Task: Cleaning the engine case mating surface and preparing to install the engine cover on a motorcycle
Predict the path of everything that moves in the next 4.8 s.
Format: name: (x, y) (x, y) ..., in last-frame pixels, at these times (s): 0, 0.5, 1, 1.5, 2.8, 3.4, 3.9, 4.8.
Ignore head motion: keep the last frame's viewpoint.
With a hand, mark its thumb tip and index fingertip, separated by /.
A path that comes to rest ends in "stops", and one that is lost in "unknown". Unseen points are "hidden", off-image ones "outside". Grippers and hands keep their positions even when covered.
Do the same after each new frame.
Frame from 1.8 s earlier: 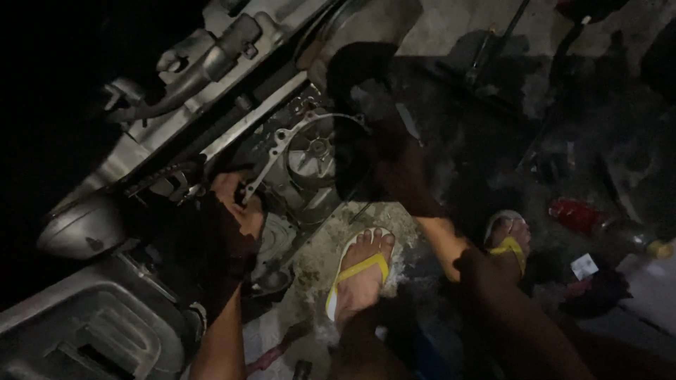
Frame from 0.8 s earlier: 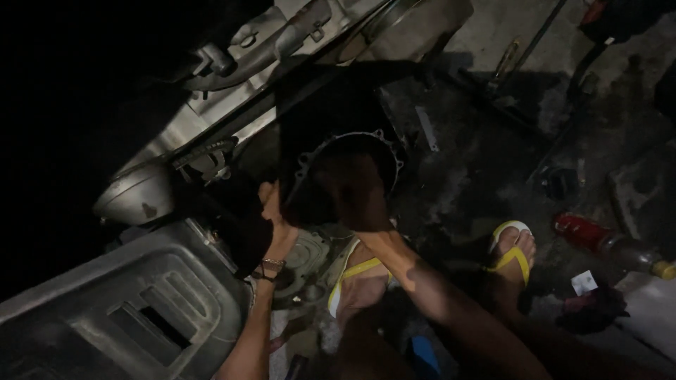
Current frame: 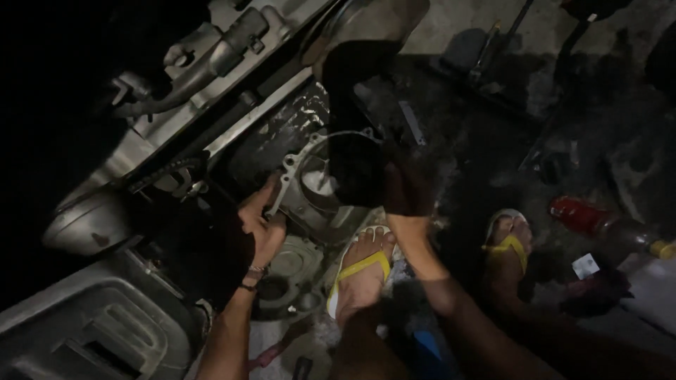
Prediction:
grey metal engine cover: (312, 222) (349, 236) (338, 285) (351, 256) (393, 231) (394, 254) (398, 278) (384, 234)
black metal drip tray: (277, 148) (277, 148) (307, 170) (285, 171) (294, 181) stops
left hand: (283, 204)/(275, 175) (307, 233)/(311, 189) (285, 275)/(308, 226) (310, 242)/(316, 206) (363, 209)/(370, 186) (360, 233)/(379, 203) (360, 250)/(380, 218) (360, 220)/(376, 187)
right hand: (394, 187)/(396, 170) (442, 181)/(439, 181) (394, 185)/(395, 177) (366, 135)/(366, 140) (480, 158)/(488, 158) (482, 227)/(477, 226) (464, 227)/(460, 228) (435, 215)/(436, 219)

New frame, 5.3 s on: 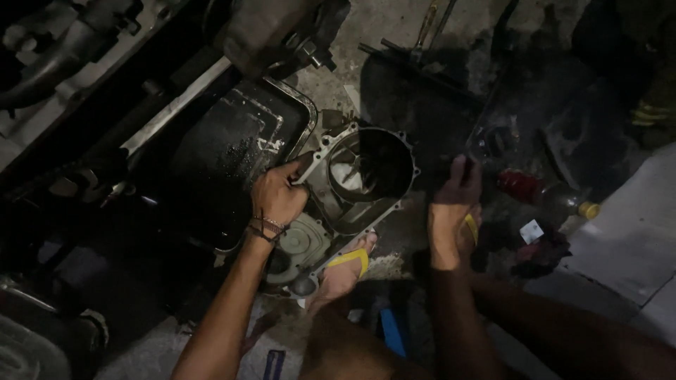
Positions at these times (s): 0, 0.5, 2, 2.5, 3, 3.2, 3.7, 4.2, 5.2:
small yellow sandpaper piece: hidden (357, 152) (346, 157) (345, 163) (345, 157) (350, 157) (349, 160) (342, 156) (327, 146)
left hand: (297, 186)/(301, 167) (311, 190)/(304, 160) (330, 183)/(305, 160) (329, 188)/(310, 161) (328, 184)/(308, 161) (327, 186)/(307, 163) (333, 190)/(310, 165) (325, 188)/(306, 166) (328, 188)/(306, 165)
right hand: (455, 171)/(466, 162) (368, 178)/(374, 151) (343, 168)/(337, 145) (339, 179)/(338, 153) (338, 174)/(333, 147) (341, 168)/(341, 146) (336, 178)/(336, 151) (381, 156)/(368, 146) (328, 163)/(339, 150)

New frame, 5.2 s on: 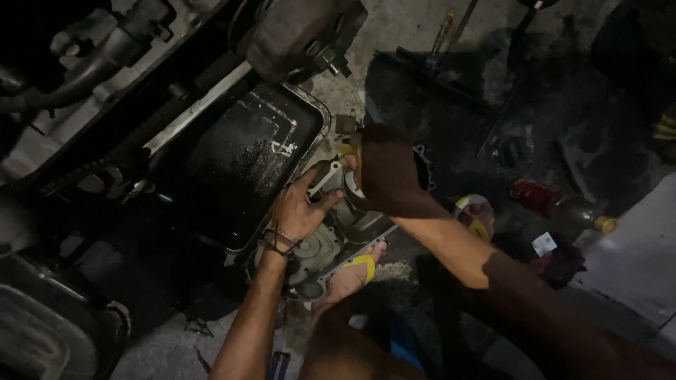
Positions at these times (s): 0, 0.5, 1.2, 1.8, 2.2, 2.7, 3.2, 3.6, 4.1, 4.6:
small yellow sandpaper piece: (346, 150) (360, 157) (378, 166) (374, 167) (385, 160) (377, 170) (377, 166) (379, 163) (385, 160) (372, 169)
right hand: (347, 166)/(358, 154) (382, 155)/(392, 164) (367, 164)/(376, 165) (363, 162)/(368, 172) (369, 161)/(375, 170) (366, 166)/(372, 177) (366, 160)/(372, 171) (370, 162)/(373, 174) (371, 160)/(378, 173) (365, 165)/(375, 178)

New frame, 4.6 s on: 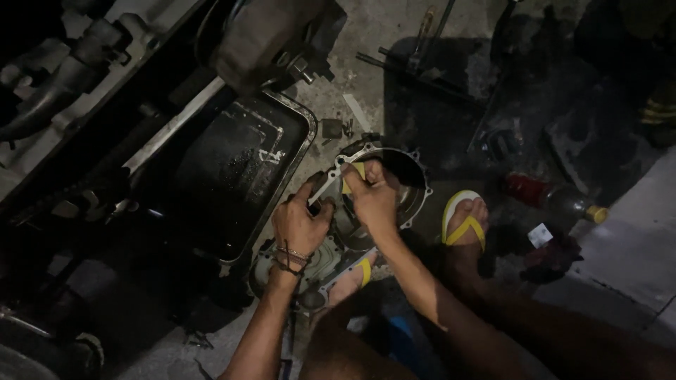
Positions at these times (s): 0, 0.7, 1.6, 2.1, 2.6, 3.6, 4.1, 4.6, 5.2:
small yellow sandpaper piece: (357, 172) (359, 171) (362, 168) (335, 192) (337, 162) (348, 136) (339, 150) (345, 155) (353, 151)
right hand: (350, 169)/(361, 181) (349, 173)/(355, 177) (348, 170)/(363, 187) (330, 182)/(340, 189) (335, 167)/(341, 148) (344, 142)/(350, 144) (329, 167)/(334, 157) (331, 161)/(334, 162) (332, 161)/(338, 152)

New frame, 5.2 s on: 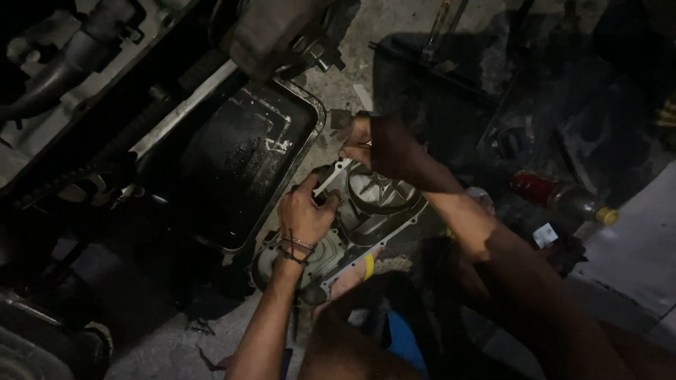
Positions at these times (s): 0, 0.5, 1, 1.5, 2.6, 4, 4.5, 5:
small yellow sandpaper piece: (363, 145) (368, 139) (363, 143) (357, 147) hidden hidden hidden (377, 138)
right hand: (341, 153)/(348, 145) (344, 149)/(346, 145) (347, 150)/(350, 144) (349, 141)/(357, 141) (392, 113)/(396, 98) (398, 138)/(407, 114) (377, 117)/(393, 120) (372, 124)/(381, 125)

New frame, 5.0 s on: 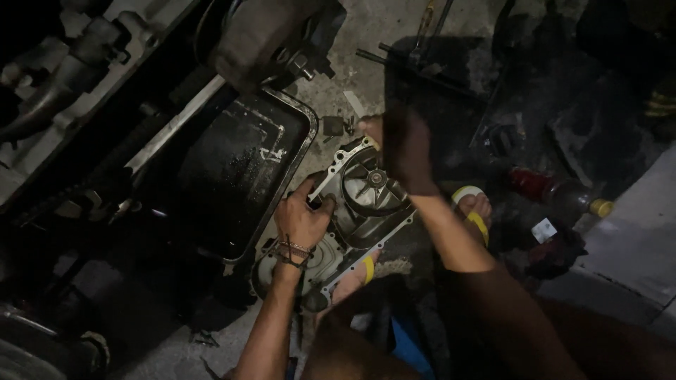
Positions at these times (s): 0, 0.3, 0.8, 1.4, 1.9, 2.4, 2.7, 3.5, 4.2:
right hand: (365, 129)/(374, 129) (359, 136)/(369, 139) (360, 135)/(373, 139) (364, 133)/(370, 132) (357, 148)/(367, 144) (368, 146)/(372, 120) (372, 139)/(367, 120) (372, 141)/(370, 128) (363, 149)/(366, 131)

